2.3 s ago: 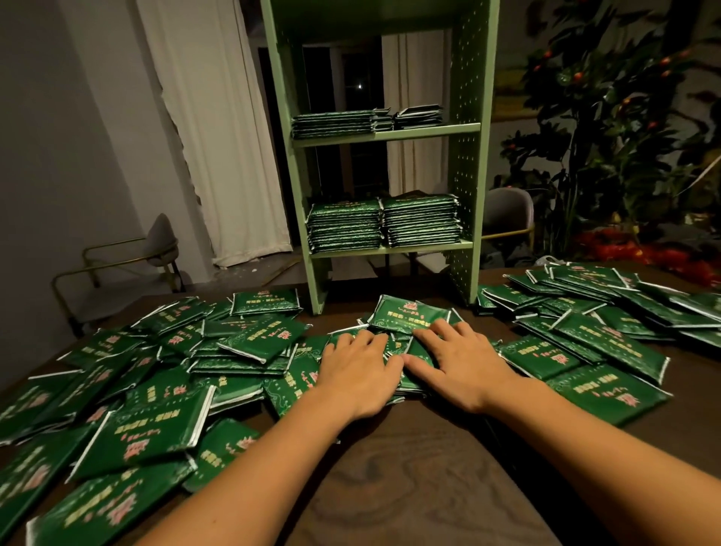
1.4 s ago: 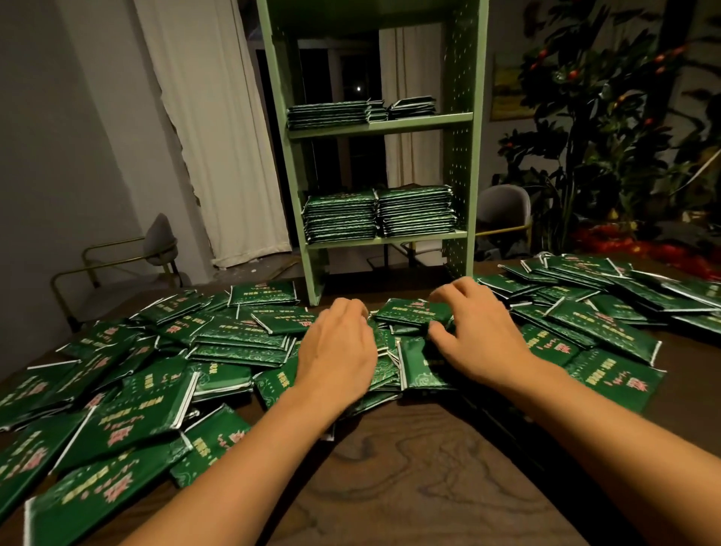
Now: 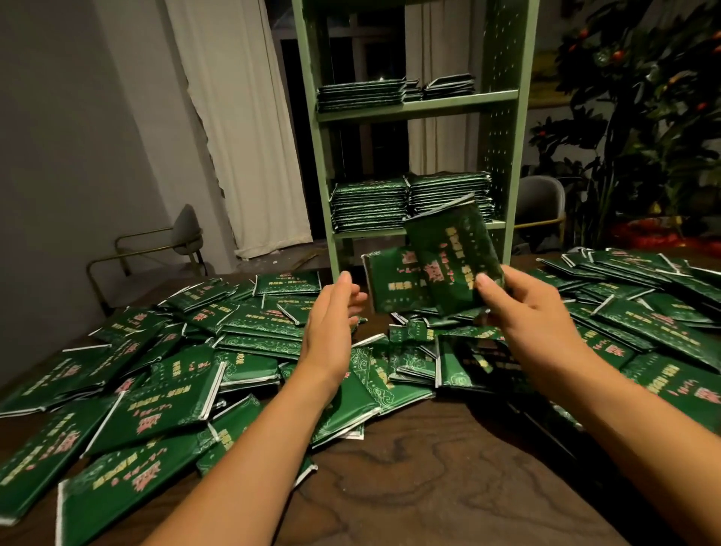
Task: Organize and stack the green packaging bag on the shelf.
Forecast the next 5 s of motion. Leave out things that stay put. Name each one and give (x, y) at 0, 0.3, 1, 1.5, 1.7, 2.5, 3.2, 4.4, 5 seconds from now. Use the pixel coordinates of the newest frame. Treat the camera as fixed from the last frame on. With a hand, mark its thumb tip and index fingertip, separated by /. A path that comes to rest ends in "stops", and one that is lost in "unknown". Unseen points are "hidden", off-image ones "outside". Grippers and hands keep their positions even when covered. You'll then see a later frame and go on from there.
stack of green packets: (434, 268) (419, 289) (424, 301) (401, 301) (375, 303) (249, 335) (265, 331) (405, 323) (405, 321)
left hand: (345, 275)/(368, 290) (399, 302)/(403, 300) (418, 320)/(407, 300) (379, 263)/(394, 289) (370, 310)/(362, 283) (236, 332)/(244, 334) (254, 328)/(259, 334) (379, 292)/(394, 302) (399, 307)/(401, 301)
right hand: (477, 278)/(456, 279) (462, 296)/(440, 300) (461, 276)/(478, 287) (428, 296)/(433, 279) (396, 293)/(403, 294) (254, 477)/(292, 398) (299, 425)/(353, 360) (437, 323)/(448, 279) (445, 307)/(451, 306)

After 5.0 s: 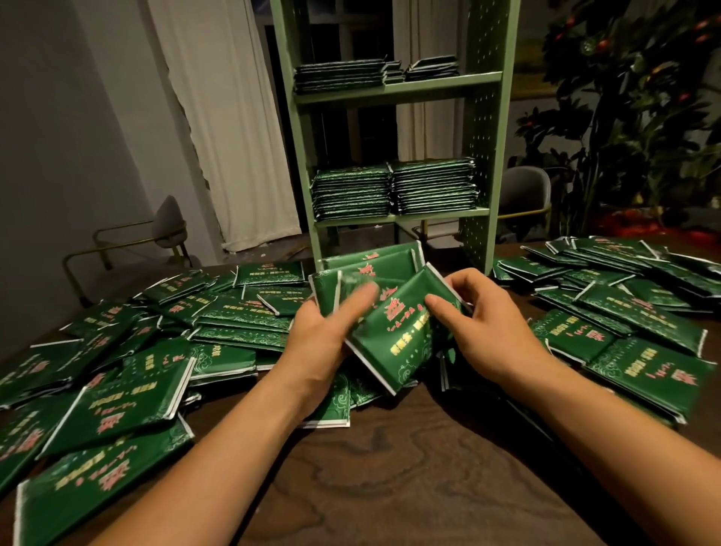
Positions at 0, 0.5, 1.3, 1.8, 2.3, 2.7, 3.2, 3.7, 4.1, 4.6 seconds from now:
stack of green packets: (385, 310) (399, 283) (388, 320) (389, 318) (399, 280) (409, 232) (414, 175) (393, 177) (397, 161) (405, 127)
left hand: (378, 294)/(381, 289) (369, 282)/(355, 269) (331, 272)/(337, 279) (368, 273)/(349, 278) (379, 300)/(363, 274) (395, 199)/(387, 219) (390, 147)/(385, 162) (372, 162)/(375, 170) (382, 151)/(385, 162) (362, 97)/(377, 125)
right hand: (426, 295)/(433, 294) (416, 296)/(422, 271) (397, 329)/(408, 257) (404, 325)/(400, 273) (413, 289)/(417, 257) (428, 226)/(429, 198) (440, 153)/(442, 135) (444, 196)/(416, 148) (448, 158)/(428, 131) (456, 137)/(441, 92)

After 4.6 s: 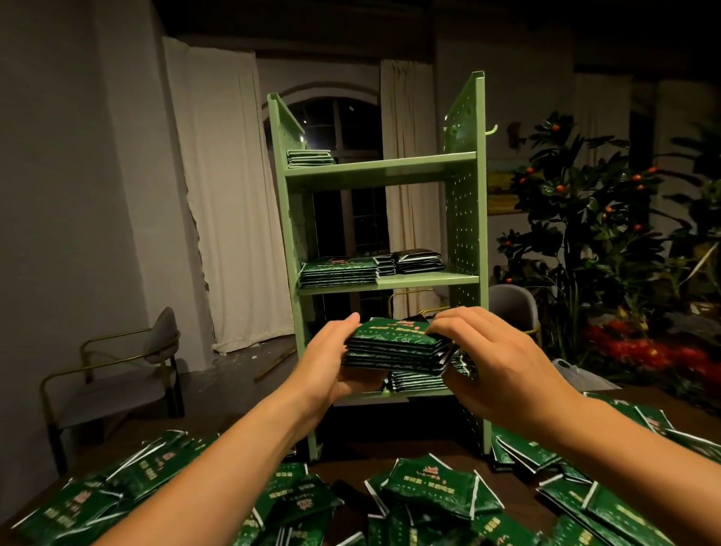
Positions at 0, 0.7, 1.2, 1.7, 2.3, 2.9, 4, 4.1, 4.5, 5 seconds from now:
stack of green packets: (398, 343) (440, 259) (422, 266) stops
stack of green packets: outside outside outside outside outside outside outside outside (440, 526) (423, 510)
left hand: (359, 316)/(372, 331) (398, 312)/(404, 307) (432, 296)/(428, 284) (414, 282)/(406, 282) (394, 321)/(397, 314) (385, 486)/(394, 482) outside (409, 544)/outside (427, 539)/outside (416, 538)/(423, 526)
right hand: (445, 367)/(429, 330) (474, 268)/(474, 243) (455, 283)/(459, 242) (438, 290)/(444, 284) (450, 324)/(452, 320) outside/(433, 507) outside/(416, 533) outside/(410, 513) outside/(437, 525) (423, 539)/(438, 524)

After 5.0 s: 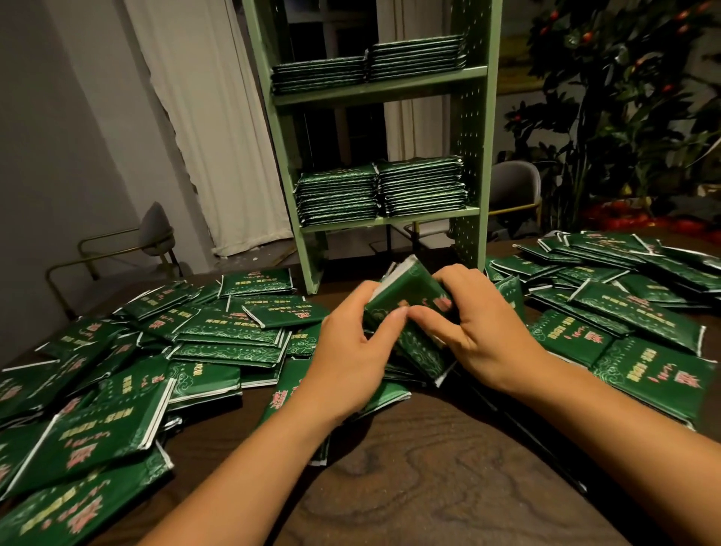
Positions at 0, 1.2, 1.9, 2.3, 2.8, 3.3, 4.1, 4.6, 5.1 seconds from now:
stack of green packets: (415, 317) (393, 296) (379, 284) (394, 290) (390, 285) (383, 284) (392, 301) (339, 292) (349, 299)
left hand: (406, 303)/(413, 294) (383, 312)/(372, 280) (322, 282)/(327, 271) (354, 290)/(356, 282) (380, 298)/(373, 282) (345, 288)/(353, 275) (385, 299)/(383, 291) (335, 284)/(336, 284) (344, 294)/(328, 291)
right hand: (413, 303)/(428, 303) (430, 292)/(422, 285) (482, 258)/(472, 269) (444, 292)/(445, 283) (430, 300)/(434, 281) (435, 298)/(430, 296) (432, 301)/(426, 290) (402, 389)/(404, 319) (415, 359)/(408, 336)

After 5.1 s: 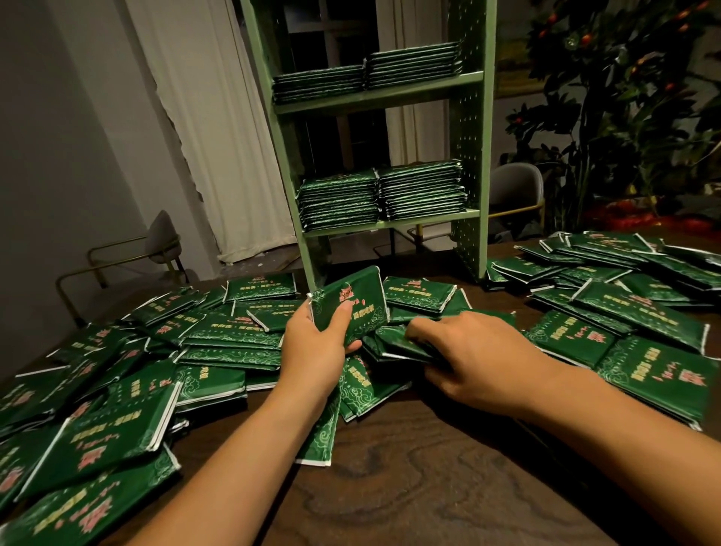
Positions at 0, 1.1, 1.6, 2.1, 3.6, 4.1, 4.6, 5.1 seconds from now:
stack of green packets: (350, 302) (413, 292) (387, 298) (395, 314) (398, 306) (399, 227) (401, 112) (363, 62)
left hand: (346, 297)/(330, 294) (388, 315)/(394, 288) (370, 298)/(370, 296) (344, 288)/(367, 291) (382, 322)/(364, 289) (380, 238)/(363, 217) (362, 126)/(352, 98) (330, 58)/(333, 65)
right hand: (416, 360)/(410, 337) (463, 281)/(432, 293) (438, 294)/(433, 299) (435, 303)/(454, 306) (423, 313)/(425, 263) (419, 238)/(425, 210) (429, 124)/(430, 96) (435, 23)/(429, 8)

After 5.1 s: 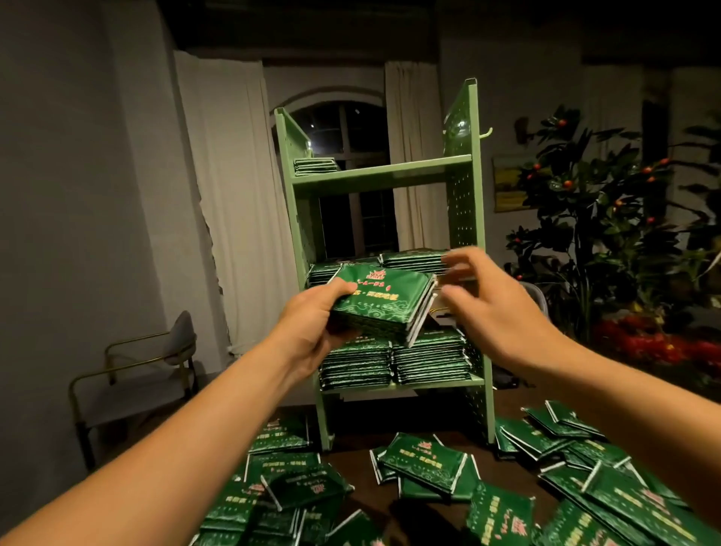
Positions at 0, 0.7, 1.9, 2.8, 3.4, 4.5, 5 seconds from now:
stack of green packets: (382, 299) (382, 230) (323, 250) (331, 248) stops
green packet with pink logo: (357, 531) (357, 531) (357, 531) (357, 531) (357, 531) (461, 540) (453, 494)
left hand: (356, 288)/(358, 290) (332, 281)/(329, 271) (340, 298)/(331, 280) (351, 289)/(342, 271) (374, 416)/(371, 393) outside/(461, 518) (414, 502)/(410, 519)
right hand: (436, 286)/(432, 268) (392, 248)/(388, 217) (305, 242)/(323, 269) (332, 222)/(342, 248) (424, 404)/(427, 408) outside/(474, 537) (477, 508)/(467, 496)

